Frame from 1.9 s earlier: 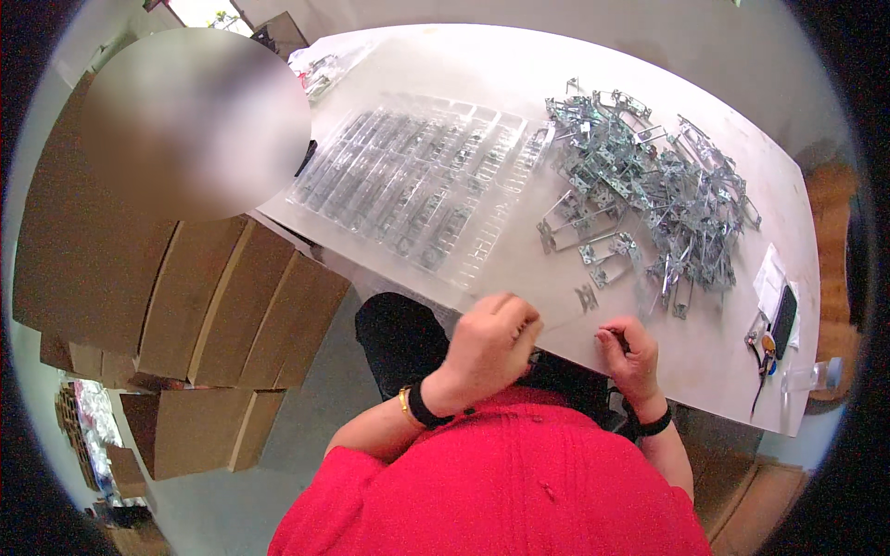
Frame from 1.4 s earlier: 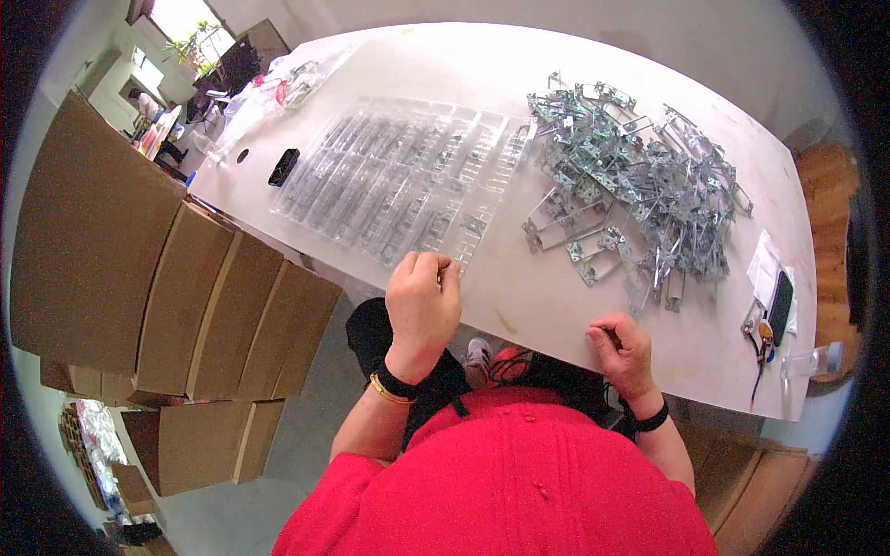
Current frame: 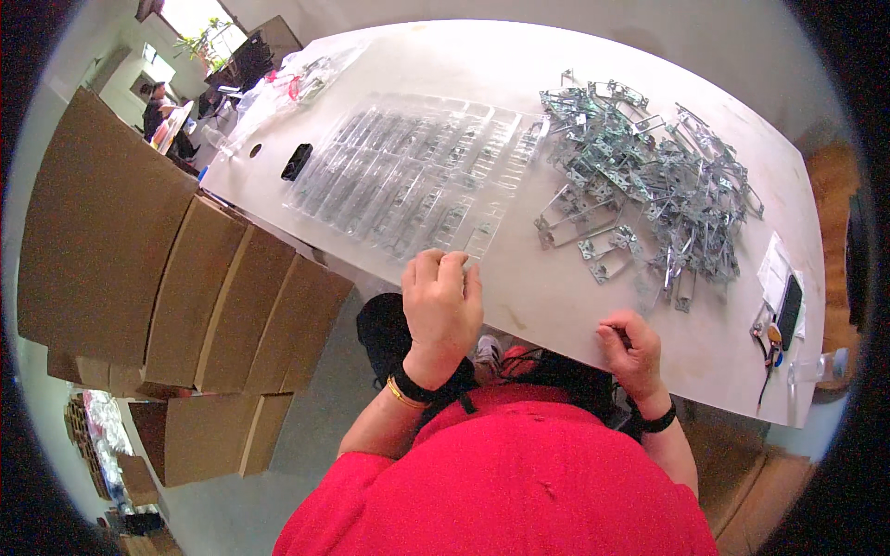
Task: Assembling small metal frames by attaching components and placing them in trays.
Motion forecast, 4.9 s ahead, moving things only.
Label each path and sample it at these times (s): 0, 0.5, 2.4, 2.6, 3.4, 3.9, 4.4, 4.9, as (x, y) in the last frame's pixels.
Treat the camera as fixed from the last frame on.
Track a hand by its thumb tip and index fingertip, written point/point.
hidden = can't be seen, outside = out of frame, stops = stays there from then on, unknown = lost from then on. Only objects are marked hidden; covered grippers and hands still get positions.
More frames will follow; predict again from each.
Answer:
rectangular metal frame: (578, 228) (578, 228) (591, 245) (568, 285) (574, 294) (571, 293) (582, 296) (611, 294)
left hand: (472, 269)/(463, 261) (477, 288)/(465, 269) (573, 274)/(570, 248) (554, 316)/(549, 287) (546, 329)/(553, 302) (526, 322)/(543, 302) (585, 303)/(586, 283) (606, 302)/(607, 283)

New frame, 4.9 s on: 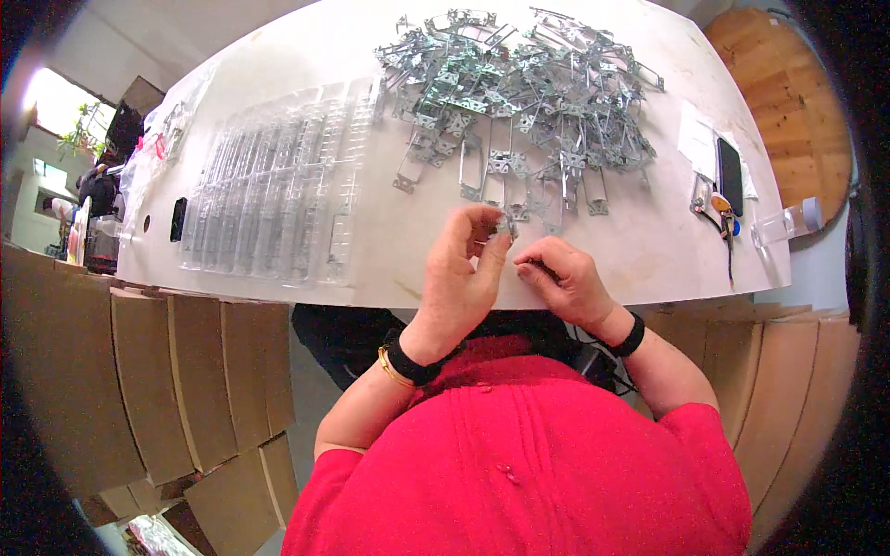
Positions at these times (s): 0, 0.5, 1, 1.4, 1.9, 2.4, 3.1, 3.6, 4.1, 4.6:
rectangular metal frame: (494, 232) (466, 246) (464, 249) (470, 248) (473, 255) (484, 261) stops
small thin metal tool: (540, 267) (539, 265) (537, 263) (541, 258) (545, 251) (550, 244) (541, 245) (539, 242) (552, 230) (540, 241)
left hand: (501, 239)/(495, 217) (440, 253)/(442, 224) (428, 262)/(432, 238) (454, 259)/(450, 246) (462, 276)/(459, 258) (473, 283)/(465, 247) (473, 275)/(466, 237) stops
right hand: (523, 270)/(526, 264) (524, 269)/(525, 262) (526, 270)/(523, 259) (525, 270)/(514, 255) (529, 268)/(516, 253) (541, 249)/(540, 238) (533, 248)/(531, 238) (528, 245)/(527, 234) (542, 232)/(542, 220) (531, 242)/(527, 230)

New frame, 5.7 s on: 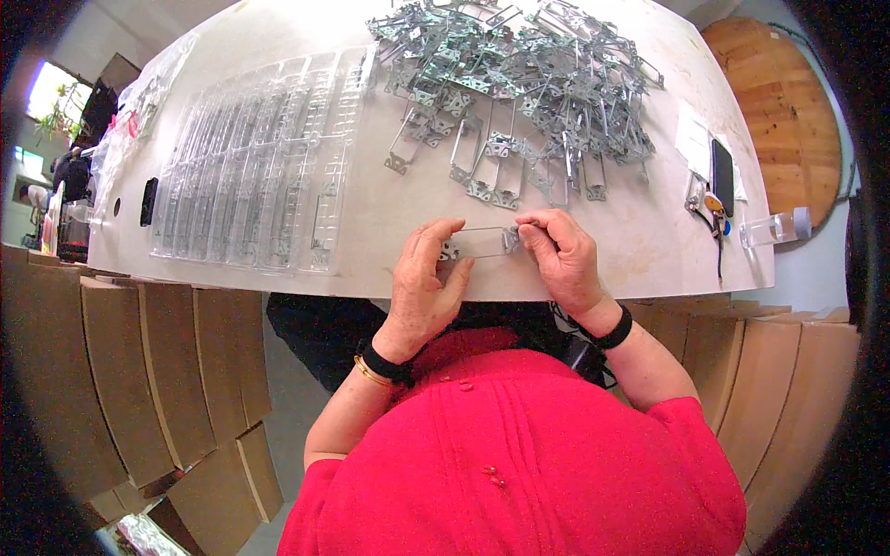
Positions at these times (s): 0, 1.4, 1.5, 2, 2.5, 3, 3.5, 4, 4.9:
small thin metal tool: (537, 229) (530, 234) (529, 235) (530, 236) (531, 236) (530, 236) (532, 239) (527, 247) (516, 254)
left hand: (464, 262)/(458, 223) (459, 251)/(441, 212) (458, 252)/(438, 212) (456, 252)/(434, 213) (457, 251)/(435, 212) (457, 252)/(437, 212) (458, 253)/(442, 212) (449, 244)/(426, 216) (468, 245)/(463, 216)
right hand: (522, 231)/(524, 225) (522, 236)/(521, 226) (523, 238)/(519, 226) (520, 241)/(521, 231) (519, 239)/(523, 232) (518, 239)/(523, 233) (520, 240)/(523, 233) (510, 251)/(516, 243) (510, 258)/(509, 248)

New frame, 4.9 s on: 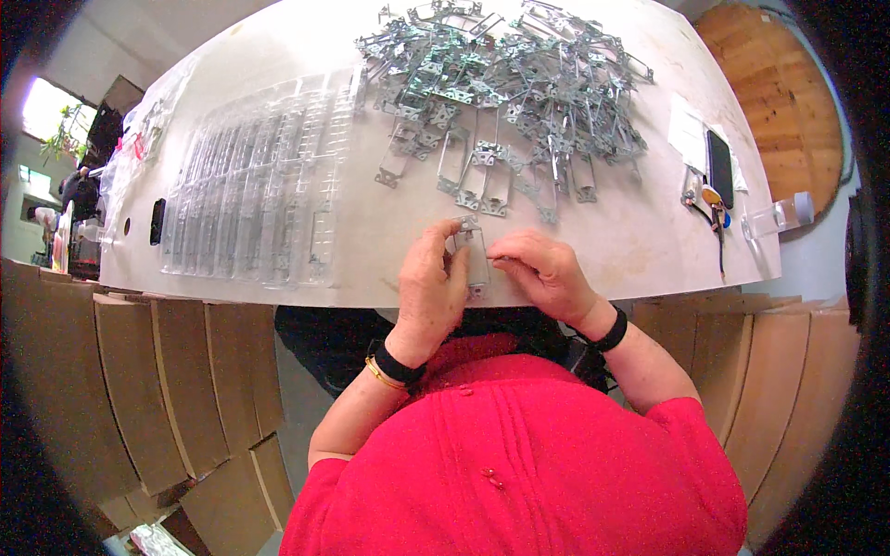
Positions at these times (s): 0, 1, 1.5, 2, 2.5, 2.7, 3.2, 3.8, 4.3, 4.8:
small thin metal tool: (506, 260) (518, 239) (527, 237) (525, 240) (525, 239) (525, 239) (521, 240) (526, 239) (521, 247) (519, 246)
left hand: (461, 253)/(454, 225) (462, 275)/(458, 227) (471, 278)/(467, 235) (479, 285)/(483, 244) (481, 287)/(486, 244) unknown
right hand: (501, 264)/(499, 255) (513, 247)/(507, 234) (517, 240)/(516, 231) (513, 242)/(512, 234) (511, 243)/(515, 235) (511, 243)/(514, 235) (511, 244)/(512, 236) (518, 241)/(519, 232) (512, 250)/(511, 241) (507, 252)/(509, 242)

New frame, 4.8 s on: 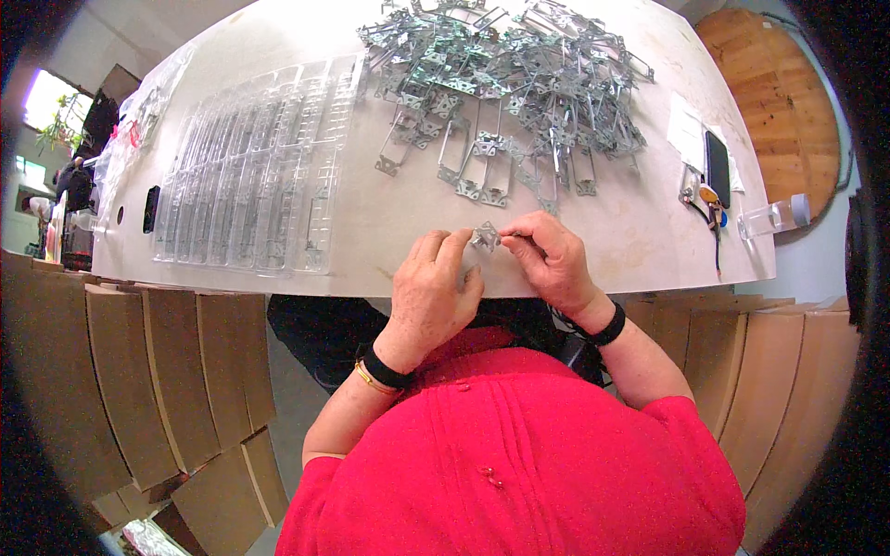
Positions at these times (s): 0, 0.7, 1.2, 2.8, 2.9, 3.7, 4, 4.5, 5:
rectangular metal frame: (470, 257) (471, 259) (474, 259) (433, 250) (432, 250) (307, 190) (161, 175) (172, 154) (194, 147)
small thin metal tool: (519, 238) (518, 241) (524, 233) (531, 228) (530, 227) (530, 222) (532, 221) (538, 225) (546, 239)
left hand: (470, 270)/(468, 232) (472, 271)/(471, 231) (473, 271)/(472, 232) (403, 268)/(392, 241) (399, 266)/(391, 241) (275, 213)/(273, 210) (145, 197)/(147, 199) (155, 166)/(157, 169) (183, 158)/(179, 160)
right hand: (506, 243)/(509, 233) (501, 246)/(510, 239) (505, 240)/(514, 235) (522, 227)/(523, 227) (522, 227)/(523, 227) (520, 220)/(523, 223) (521, 220)/(526, 221) (527, 223)/(531, 225) (534, 235)/(540, 237)

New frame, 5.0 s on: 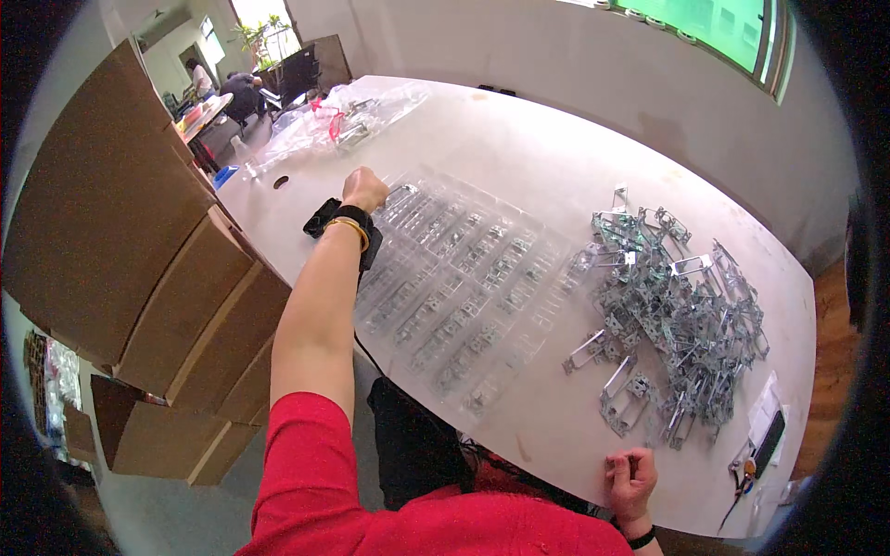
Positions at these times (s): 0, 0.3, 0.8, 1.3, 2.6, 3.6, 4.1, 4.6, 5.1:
rectangular metal frame: (394, 196) (393, 191) (395, 194) (398, 195) (341, 237) (344, 241) (349, 242) hidden hidden
left hand: (379, 198)/(372, 194) (378, 194)/(372, 191) (378, 192)/(372, 190) (381, 193)/(374, 192) (317, 248)/(316, 249) (335, 260)/(321, 260) (331, 256)/(324, 259) (522, 417)/(528, 399) (597, 379)/(588, 359)
right hand: (620, 455)/(622, 458) (619, 456)/(622, 459) (618, 458)/(620, 461) (619, 458)/(621, 459) (624, 444)/(625, 446) (624, 443)/(626, 446) (624, 447)/(625, 449) (611, 448)/(616, 448) (607, 470)/(608, 469)

